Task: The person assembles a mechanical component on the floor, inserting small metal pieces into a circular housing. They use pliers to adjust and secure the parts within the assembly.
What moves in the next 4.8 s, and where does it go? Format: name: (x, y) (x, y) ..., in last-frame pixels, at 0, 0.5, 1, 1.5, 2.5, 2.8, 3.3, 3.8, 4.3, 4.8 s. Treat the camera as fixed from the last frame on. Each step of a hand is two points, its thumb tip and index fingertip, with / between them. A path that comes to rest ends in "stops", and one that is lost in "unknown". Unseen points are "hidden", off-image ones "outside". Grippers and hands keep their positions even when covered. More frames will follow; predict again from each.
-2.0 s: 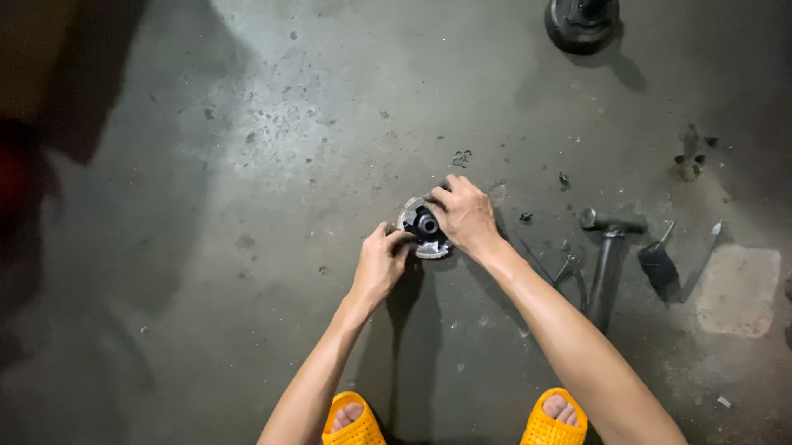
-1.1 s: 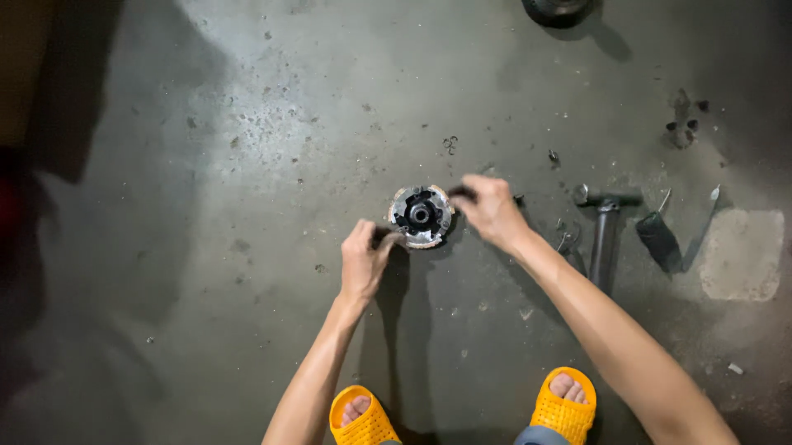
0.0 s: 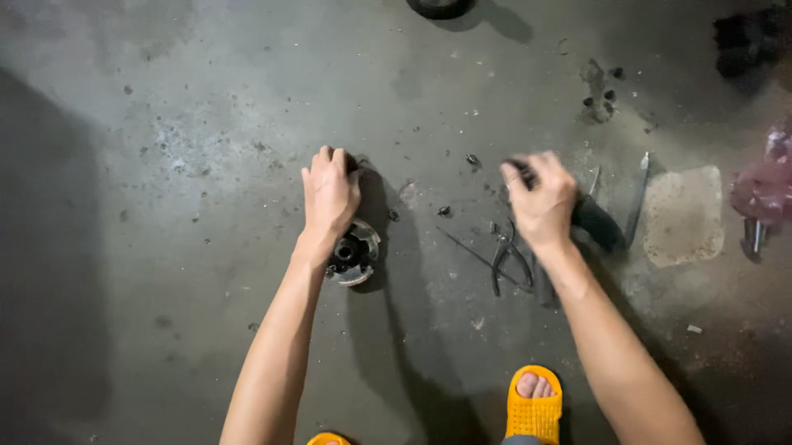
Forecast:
metal pliers: (509, 256) (535, 201) (436, 246) (385, 260) (372, 261) (461, 240) (401, 254) (414, 250) (391, 258) (377, 262)
left hand: (355, 177)/(346, 168) (329, 214)/(323, 215) (335, 252)/(330, 240) (352, 255)/(345, 253) (346, 255)/(339, 248) (295, 260)/(286, 246) (349, 275)/(345, 200) (296, 243)/(291, 235) (293, 244)/(280, 232) (346, 278)/(339, 265)
right hand: (500, 172)/(504, 170) (515, 204)/(530, 201) (425, 245)/(430, 245) (396, 262)/(404, 276) (382, 262)/(399, 284) (447, 223)/(443, 242) (409, 268)/(417, 278) (407, 261)/(425, 284) (392, 271)/(406, 291) (367, 276)/(373, 274)

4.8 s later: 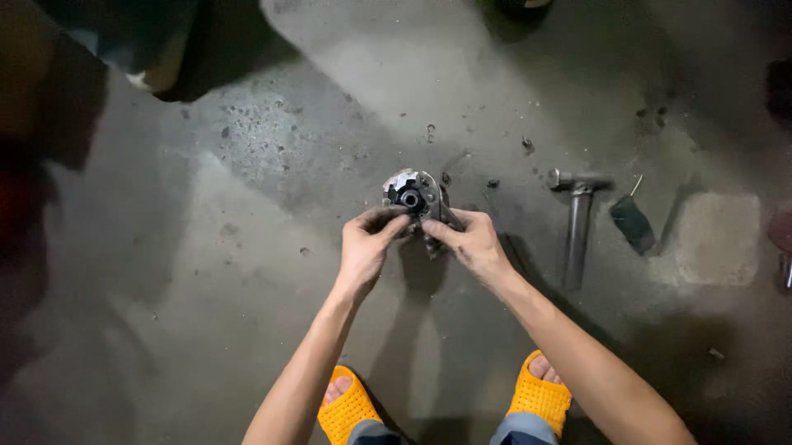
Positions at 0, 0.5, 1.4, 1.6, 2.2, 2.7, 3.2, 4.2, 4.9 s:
round metal clutch assembly: (410, 198) (410, 198) (403, 211) (402, 210) (417, 211) (404, 222) (327, 272) (327, 302) (391, 261)
metal pliers: (437, 211) (435, 213) (444, 198) (471, 195) (472, 215) (476, 234) (479, 255) (453, 281) (434, 276)
left hand: (407, 221)/(401, 213) (418, 232)/(414, 220) (381, 230)/(379, 230) (360, 203)/(355, 201) (423, 241)/(393, 181) (409, 256)/(400, 193) (306, 340)/(358, 196) (301, 370)/(353, 250) (364, 301)/(407, 231)
right hand: (424, 223)/(428, 228) (425, 225)/(432, 236) (440, 208)/(445, 220) (453, 200)/(455, 205) (469, 225)/(461, 239) (470, 243)/(464, 262) (470, 268)/(468, 287) (454, 291)/(466, 309) (435, 296)/(444, 285)

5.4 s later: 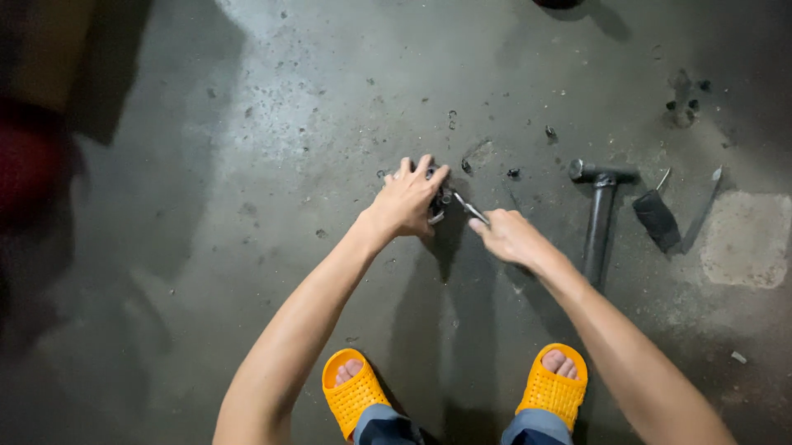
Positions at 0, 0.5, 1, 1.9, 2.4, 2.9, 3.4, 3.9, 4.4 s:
round metal clutch assembly: (433, 200) (437, 205) (432, 215) (432, 215) (439, 219) (443, 224) (450, 224) (454, 231) (457, 227)
metal pliers: (470, 209) (499, 211) (518, 190) (504, 203) (503, 212) (493, 209) (490, 204) (481, 228) (483, 223)
left hand: (425, 233)/(443, 169) (444, 206)/(404, 177) (389, 184)/(382, 177) (408, 183)/(406, 173) (445, 187)/(443, 188) (451, 194)/(442, 192) (451, 200)/(453, 193) (453, 214)/(458, 202) (459, 210)/(463, 200)
right hand: (476, 226)/(484, 234) (495, 223)/(497, 240) (509, 198)/(506, 214) (489, 208)/(495, 223) (492, 225)/(500, 244) (489, 218)/(495, 241) (485, 208)/(487, 218) (483, 210)/(483, 233) (483, 208)/(488, 233)

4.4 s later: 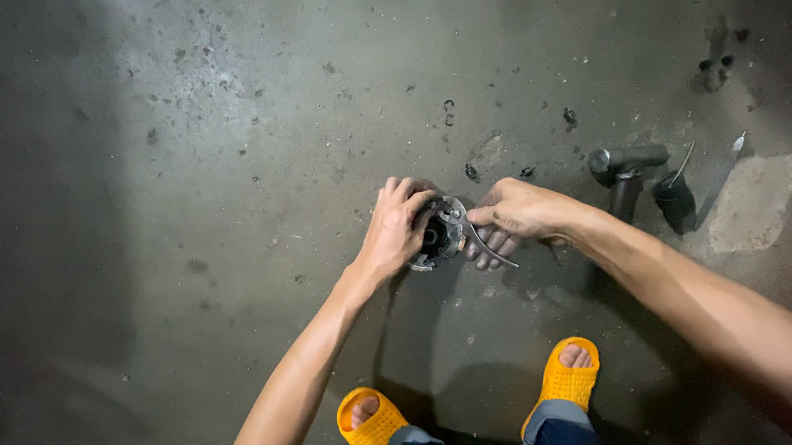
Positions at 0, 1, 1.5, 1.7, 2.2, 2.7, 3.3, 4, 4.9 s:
round metal clutch assembly: (436, 235) (433, 232) (424, 222) (423, 220) (404, 221) (404, 221) (404, 221) (404, 221) (408, 199)
metal pliers: (468, 227) (463, 213) (440, 200) (438, 197) (580, 123) (482, 124) (414, 199) (423, 229) (449, 174)
small metal retaining clip: (449, 120) (449, 120) (449, 120) (449, 120) (449, 120) (427, 160) (400, 209) hidden hidden
left hand: (435, 212)/(438, 200) (430, 209)/(435, 197) (413, 264)/(407, 190) (410, 264)/(405, 187) (394, 158)/(393, 118) (414, 108)/(402, 94) (381, 191)/(376, 179) (410, 224)/(409, 226) (382, 213)/(378, 209)
right hand: (467, 211)/(474, 236) (468, 203)/(485, 229) (454, 194)/(455, 217) (446, 193)/(453, 211) (533, 144)/(532, 139) (472, 146)/(468, 162) (419, 214)/(436, 237) (430, 237)/(445, 260) (430, 204)/(443, 183)

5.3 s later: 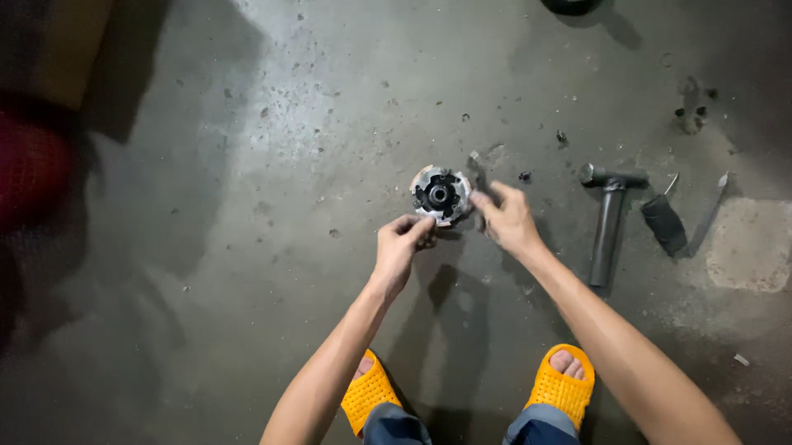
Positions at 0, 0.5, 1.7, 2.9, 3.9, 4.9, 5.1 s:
round metal clutch assembly: (439, 195) (439, 195) (449, 195) (455, 199) (456, 193) (441, 197) (441, 197)
metal pliers: (479, 185) (462, 203) (486, 188) (472, 175) (465, 141) (539, 161) (495, 162)
small metal retaining clip: (465, 117) (465, 117) (465, 117) (465, 117) (465, 117) (449, 141) (445, 146)
left hand: (433, 223)/(432, 225) (451, 216)/(449, 211) (446, 176)/(448, 161) (450, 179)/(455, 168) (451, 230)/(436, 166) (447, 132)/(454, 116) (457, 127)/(454, 121)
right hand: (470, 197)/(475, 210) (457, 214)/(463, 221) (483, 185)/(482, 195) (473, 176)/(489, 191) (464, 157)/(476, 171) (521, 175)/(517, 178) (488, 181)/(492, 192)

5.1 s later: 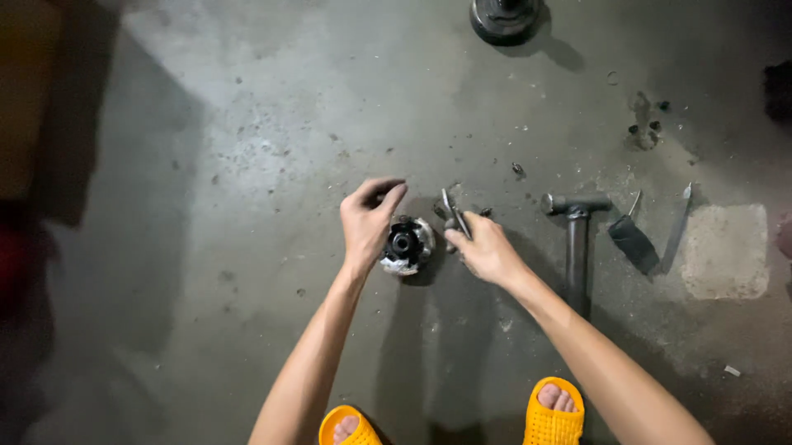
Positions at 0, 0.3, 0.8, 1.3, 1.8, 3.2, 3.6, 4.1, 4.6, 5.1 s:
round metal clutch assembly: (405, 245) (405, 245) (405, 245) (405, 245) (404, 249) (411, 254) (417, 256) (422, 263) stops
metal pliers: (453, 215) (418, 234) (410, 253) (414, 245) (433, 245) (444, 233) (441, 238) stops
left hand: (406, 190)/(402, 183) (385, 226)/(379, 213) (396, 249)/(389, 237) (399, 242)/(397, 237) (383, 242)/(381, 239) (402, 221)/(401, 222) (407, 238)/(409, 223) (412, 245)/(415, 227) stops
right hand: (448, 236)/(455, 246) (422, 244)/(434, 271) (410, 268)/(424, 289) (413, 255)/(423, 279) (425, 257)/(430, 256) (443, 241)/(451, 265) (431, 236)/(442, 248) (439, 234)/(447, 248) (441, 233)/(447, 252) (436, 240)/(457, 253)

